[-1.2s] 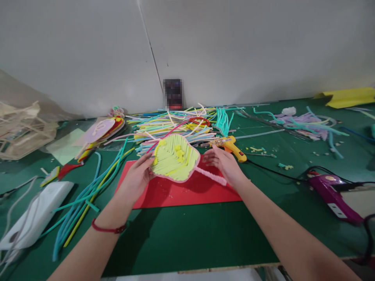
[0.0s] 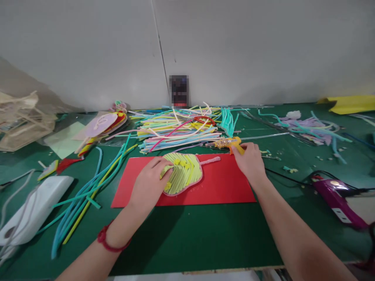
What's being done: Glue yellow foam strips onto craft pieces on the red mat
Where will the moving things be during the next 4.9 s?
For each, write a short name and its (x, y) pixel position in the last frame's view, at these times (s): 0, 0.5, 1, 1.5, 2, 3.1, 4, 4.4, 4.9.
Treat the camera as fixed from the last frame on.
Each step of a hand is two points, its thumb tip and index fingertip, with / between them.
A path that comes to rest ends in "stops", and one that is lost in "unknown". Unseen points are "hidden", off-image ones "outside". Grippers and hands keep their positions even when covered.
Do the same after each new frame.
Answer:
yellow-orange hot glue gun: (233, 144) (233, 142) (219, 148) (215, 154) (213, 154) (212, 153) (214, 153) (215, 155) (238, 135)
left hand: (170, 168)/(173, 166) (186, 168)/(185, 166) (184, 167)/(185, 165) (183, 167)/(185, 164) (183, 166)/(185, 164) (183, 165)/(185, 163) (184, 167)/(185, 164) (185, 168)/(186, 163) (184, 173)/(184, 165)
right hand: (234, 145)/(239, 146) (236, 143)/(240, 147) (214, 157)/(225, 152) (215, 168)/(223, 159) (214, 166)/(220, 160) (216, 164)/(219, 160) (220, 164)/(221, 158) (218, 165)/(222, 157) (229, 146)/(242, 142)

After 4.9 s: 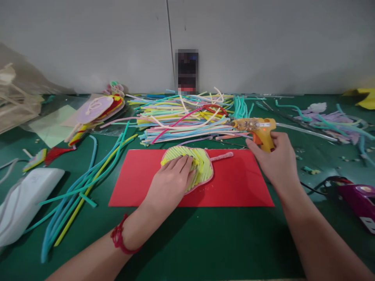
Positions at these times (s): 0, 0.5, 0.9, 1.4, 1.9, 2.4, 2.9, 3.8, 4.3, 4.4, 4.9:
yellow-orange hot glue gun: (259, 129) (253, 132) (249, 134) (244, 136) (242, 139) stops
left hand: (193, 171)/(192, 161) (197, 185)/(194, 164) (202, 184)/(199, 165) (203, 182)/(197, 166) (201, 180)/(198, 168) (176, 160)/(184, 149) (178, 163)/(185, 148) (185, 168)/(194, 159) stops
right hand: (247, 141)/(261, 137) (243, 142)/(256, 139) (239, 145)/(253, 142) (235, 147)/(250, 142) (241, 144)/(253, 138) (209, 167)/(204, 169) (205, 172)/(197, 166) (211, 166)/(203, 159) (204, 172)/(195, 166) (208, 166)/(199, 160) (206, 170)/(199, 163)

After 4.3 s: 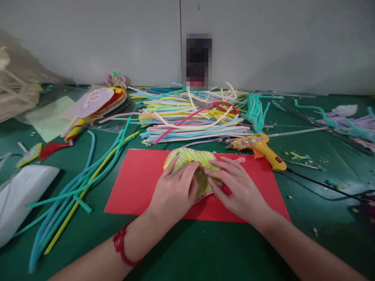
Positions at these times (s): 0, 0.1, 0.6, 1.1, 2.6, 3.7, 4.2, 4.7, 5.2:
yellow and teal pipe-cleaner fan with pink handle: (195, 173) (195, 173) (195, 173) (195, 174) (193, 175) (193, 177) (195, 176) (195, 180) (201, 166)
yellow-orange hot glue gun: (260, 145) (260, 145) (260, 145) (260, 145) (256, 144) (291, 143) (299, 145) stops
left hand: (192, 175)/(200, 166) (192, 175)/(200, 165) (191, 175)/(201, 166) (193, 175)/(201, 166) (193, 175)/(201, 168) (192, 174)/(200, 169) (187, 166)/(196, 161) (180, 157)/(188, 153) (171, 148)/(175, 139)
right hand: (213, 180)/(203, 173) (218, 174)/(207, 166) (215, 178)/(207, 170) (213, 180)/(206, 173) (266, 158)/(268, 157) (308, 140)/(304, 140) (222, 157)/(221, 160) (222, 161)/(220, 165) (221, 168)/(219, 172)

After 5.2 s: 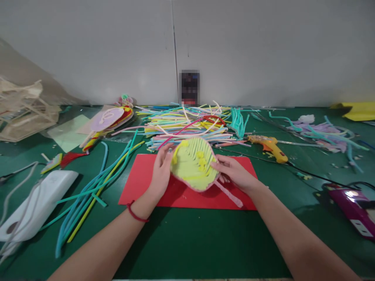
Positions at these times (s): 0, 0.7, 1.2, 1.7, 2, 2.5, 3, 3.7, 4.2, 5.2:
yellow and teal pipe-cleaner fan with pink handle: (195, 164) (205, 161) (203, 168) (201, 166) (201, 165) (200, 164) (201, 194) (201, 156) (200, 158) (200, 160)
left hand: (172, 150)/(175, 145) (192, 166)/(195, 161) (195, 172)/(199, 170) (191, 166)/(196, 164) (194, 169)/(197, 163) (191, 165)/(192, 161) (201, 183)/(204, 178) (201, 176)/(202, 170) (197, 172)/(200, 171) (191, 162)/(193, 161)
right hand: (209, 163)/(209, 169) (213, 157)/(207, 152) (208, 164)/(203, 158) (208, 162)/(203, 156) (208, 160)/(204, 151) (207, 162)/(204, 157) (210, 171)/(198, 163) (223, 149)/(222, 154) (219, 153)/(217, 156) (210, 162)/(204, 161)

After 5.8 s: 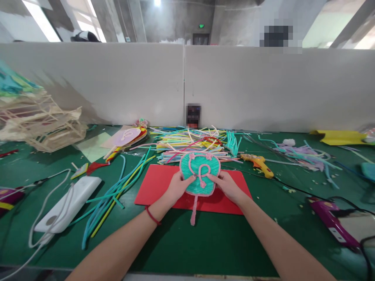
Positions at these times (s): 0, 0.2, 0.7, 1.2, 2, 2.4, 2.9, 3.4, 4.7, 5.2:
yellow and teal pipe-cleaner fan with pink handle: (200, 174) (200, 175) (201, 179) (201, 179) (201, 180) (200, 181) (199, 181) (200, 180) (201, 162) (211, 165)
left hand: (198, 176)/(196, 174) (196, 173)/(195, 173) (189, 167)/(191, 165) (189, 168)/(191, 167) (189, 169)/(190, 165) (190, 169)/(191, 164) (190, 170)/(190, 166) (191, 170)/(190, 163) (199, 182)/(202, 170) (196, 174)/(197, 171)
right hand: (207, 176)/(203, 176) (207, 176)/(202, 176) (209, 173)/(204, 172) (210, 173)/(205, 172) (209, 173)/(204, 173) (207, 174)/(203, 174) (207, 173)/(202, 174) (208, 172)/(203, 171) (207, 184)/(204, 162) (217, 166)/(205, 163)

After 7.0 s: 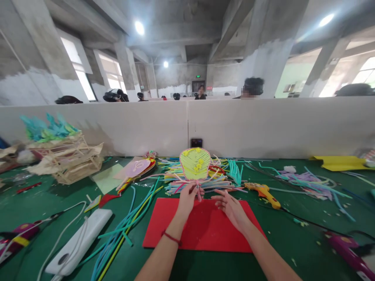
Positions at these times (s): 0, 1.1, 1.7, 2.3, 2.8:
yellow and teal pipe-cleaner fan with pink handle: (195, 165) (205, 168) (219, 165) (192, 174) (193, 175)
left hand: (200, 185)/(200, 187) (205, 194)/(208, 190) (173, 186)/(168, 177) (196, 187)/(193, 183) (197, 187)/(192, 184)
right hand: (224, 192)/(215, 191) (204, 201)/(203, 205) (212, 195)/(209, 194) (198, 205)/(196, 209) (196, 208)/(198, 213)

